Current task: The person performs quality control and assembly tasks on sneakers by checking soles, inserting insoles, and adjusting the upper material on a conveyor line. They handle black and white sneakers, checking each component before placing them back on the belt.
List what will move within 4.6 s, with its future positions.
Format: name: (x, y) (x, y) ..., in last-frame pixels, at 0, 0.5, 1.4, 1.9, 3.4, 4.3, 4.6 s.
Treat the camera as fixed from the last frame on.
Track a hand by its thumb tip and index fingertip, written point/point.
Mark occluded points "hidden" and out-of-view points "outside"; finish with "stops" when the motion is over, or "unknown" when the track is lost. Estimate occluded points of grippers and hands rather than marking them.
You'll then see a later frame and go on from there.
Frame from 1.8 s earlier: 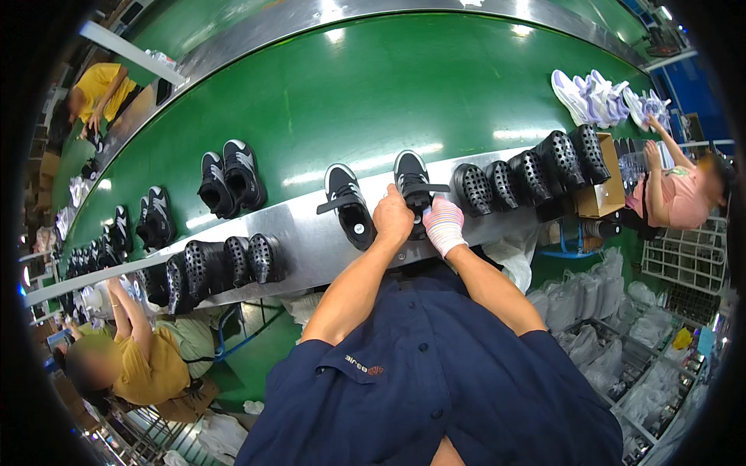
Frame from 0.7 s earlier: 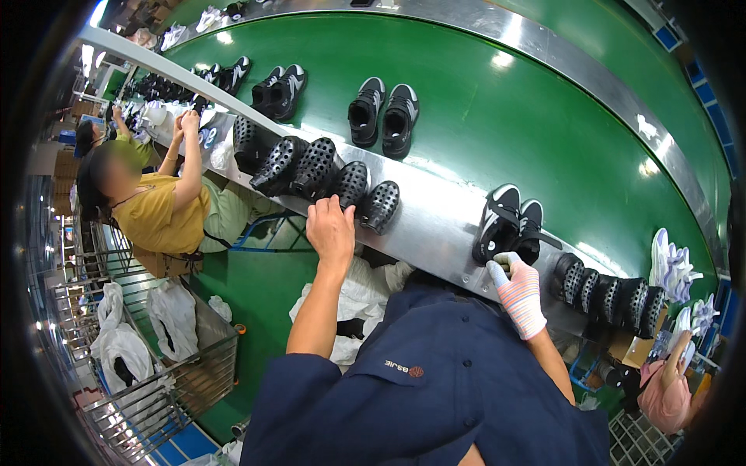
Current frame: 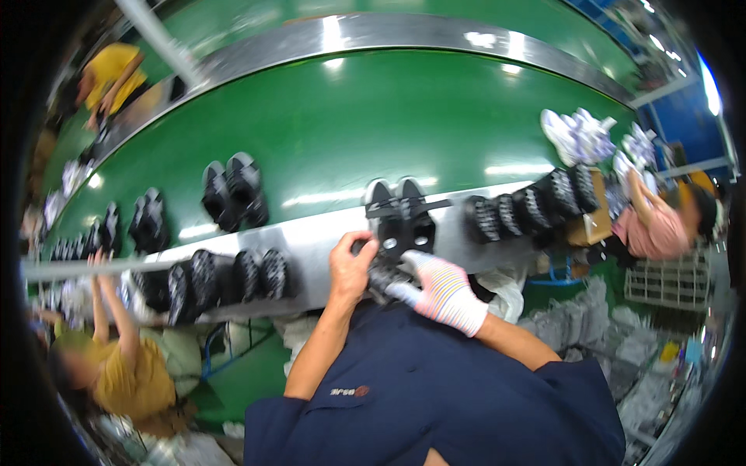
black and grey strap sneaker: (382, 213) (385, 207) (372, 221) (376, 217) (373, 251) (375, 285) (372, 289)
black perforated shoe insert: (388, 276) (415, 249) (385, 234) hidden hidden hidden hidden
left hand: (375, 243)/(372, 237) (395, 229)/(385, 217) (380, 244)/(363, 212) (374, 237)/(365, 228) (337, 277)/(340, 249) (343, 283)/(361, 244) (341, 289)/(354, 246)
right hand: (389, 288)/(405, 257) (417, 266)/(433, 262) (390, 244)/(400, 238) (380, 245)/(394, 248) (401, 270)/(404, 263) (376, 275)/(378, 273) (368, 278)/(381, 268)

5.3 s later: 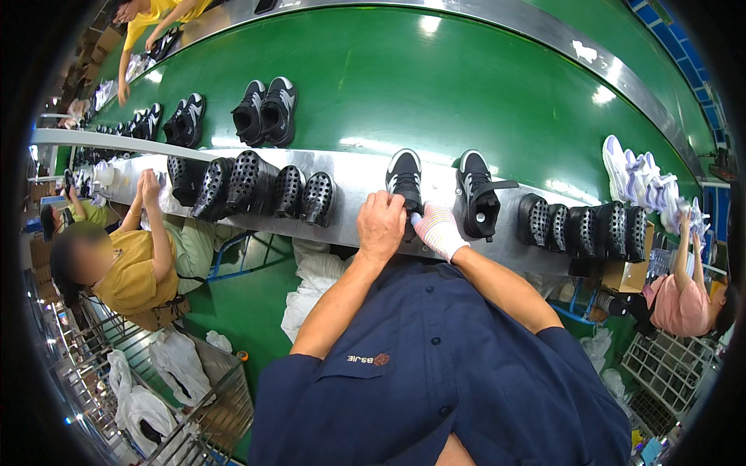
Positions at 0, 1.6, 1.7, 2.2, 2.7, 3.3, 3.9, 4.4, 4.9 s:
left hand: (400, 209)/(400, 202) (461, 217)/(449, 219) (456, 216)/(448, 218) (467, 220)/(455, 221) (458, 209)/(454, 222) (452, 208)/(450, 221) (458, 215)/(451, 223) (466, 225)/(467, 213) (460, 251)/(469, 237)
right hand: (413, 215)/(424, 216) (452, 225)/(460, 229) (452, 224)/(459, 226) (452, 225)/(456, 228) (475, 186)/(474, 198) (474, 212)/(473, 219) (468, 225)/(470, 230) (476, 226)/(480, 218) (480, 227)/(485, 220)

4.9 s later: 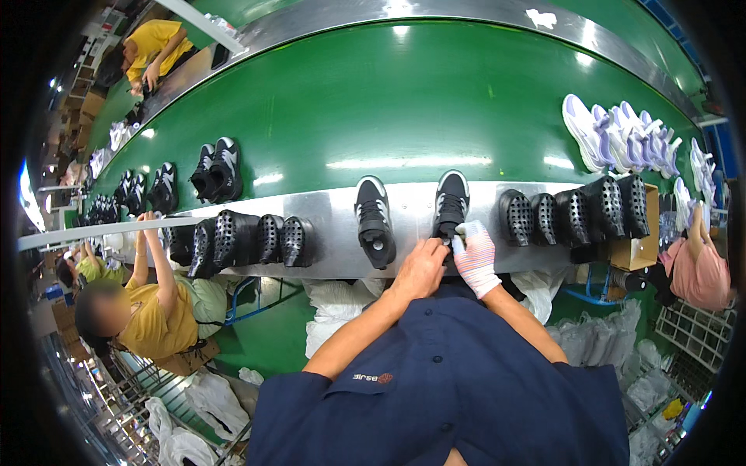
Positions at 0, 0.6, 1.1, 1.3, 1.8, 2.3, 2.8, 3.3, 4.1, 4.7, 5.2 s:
black and grey strap sneaker: (373, 221) (373, 216) (274, 136) (245, 155) (245, 163) stops
black and grey strap sneaker: (451, 210) (412, 208) (304, 131) (269, 155) (265, 165) stops
left hand: (437, 269)/(443, 254) (412, 268)/(416, 247) (307, 171)/(297, 162) (274, 193)/(274, 173) (385, 252)/(389, 245) (383, 279)/(384, 272) (391, 277)/(392, 271) (399, 276)/(400, 269) (393, 269)/(396, 260) (510, 214)/(493, 191) (454, 243)/(465, 226)
right hand: (456, 239)/(459, 231) (430, 234)/(430, 212) (498, 279)/(499, 270) (503, 295)/(505, 287) (475, 321)/(477, 324) (463, 316)/(465, 317) (477, 320)/(474, 322) (527, 262)/(535, 261) (508, 285)/(510, 281) (416, 375)/(414, 378) (485, 315)/(472, 317)

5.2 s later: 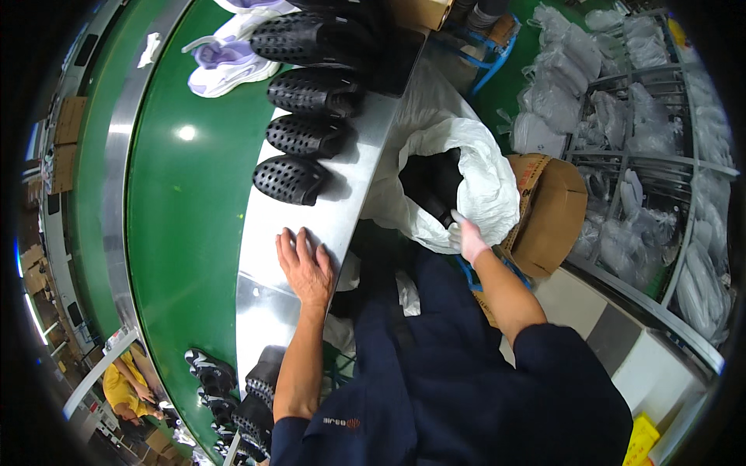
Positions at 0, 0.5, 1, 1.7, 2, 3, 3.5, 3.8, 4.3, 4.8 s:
stack of black perforated shoe inserts: hidden hidden (442, 201) (349, 256) (373, 273) (389, 266) (361, 122) (315, 84) stops
left hand: (319, 249)/(302, 231) (315, 266)/(293, 253) (325, 252)/(307, 232) (308, 244)/(308, 234) (333, 289)/(329, 244) (350, 269)/(355, 242) (324, 287)/(300, 276) (325, 303)/(307, 294) (328, 307)/(313, 296) (326, 308)/(312, 297)
right hand: (453, 211)/(452, 221) (411, 197)/(411, 196) (441, 200)/(424, 200) (380, 296)/(375, 232) (413, 265)/(379, 271) (427, 253)/(392, 279) (390, 167)/(399, 112) (339, 109)/(348, 55) (336, 101)/(347, 56) (345, 108)/(350, 52)

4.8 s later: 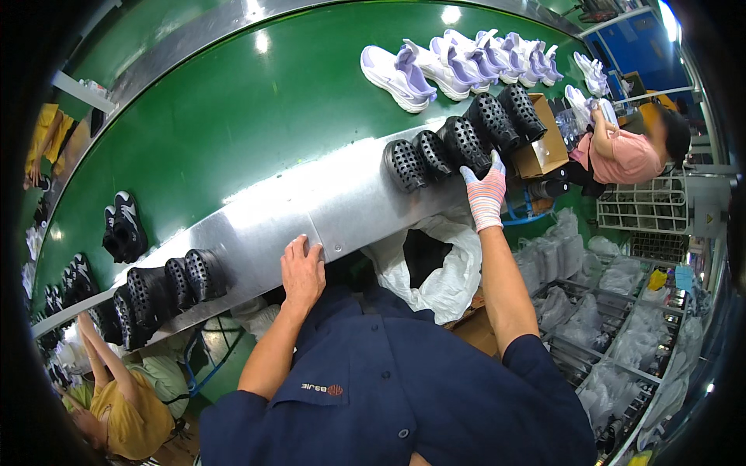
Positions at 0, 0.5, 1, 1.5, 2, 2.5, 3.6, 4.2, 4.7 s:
stack of black perforated shoe inserts: (466, 146) (471, 140) (465, 145) (471, 171) (373, 256) (366, 258) (354, 245) (373, 193) (380, 181)
left hand: (318, 264)/(318, 247) (318, 264)/(318, 247) (317, 266)/(318, 248) (339, 256)/(334, 242) (346, 232)/(366, 227) (341, 237)/(358, 231) (329, 226)/(343, 220) (335, 231)/(338, 228) (303, 261)/(307, 259)
right hand: (463, 169)/(495, 150) (474, 159)/(502, 149) (464, 166)/(493, 149) (478, 195)/(474, 183) (408, 264)/(386, 263) (385, 269)/(383, 261) (375, 256)/(368, 252) (378, 213)/(399, 196) (387, 212)/(415, 191)

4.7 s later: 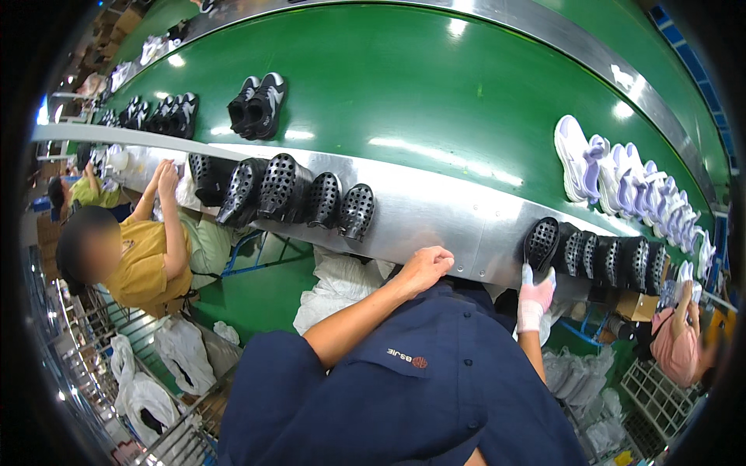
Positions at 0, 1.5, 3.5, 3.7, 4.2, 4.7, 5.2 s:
black perforated shoe insert: hidden hidden (538, 235) (537, 227) (505, 204) (494, 209) (485, 213)
white and lavender sneaker: (578, 160) (562, 151) (464, 121) stops
white and lavender sneaker: (607, 178) (607, 178) (607, 178) (607, 178) (481, 181) (488, 199) (478, 200)
left hand: (450, 261)/(450, 260) (582, 195)/(591, 185) (522, 239)/(524, 241) (500, 189)/(495, 183) (496, 168)/(497, 168) (484, 222)/(478, 176) (473, 217)/(467, 197)
right hand: (527, 268)/(553, 267) (551, 330)/(550, 324) (538, 259)/(542, 249) (534, 246)/(538, 242) (512, 214)/(520, 223) (495, 223)/(511, 216) (500, 230)/(512, 226)

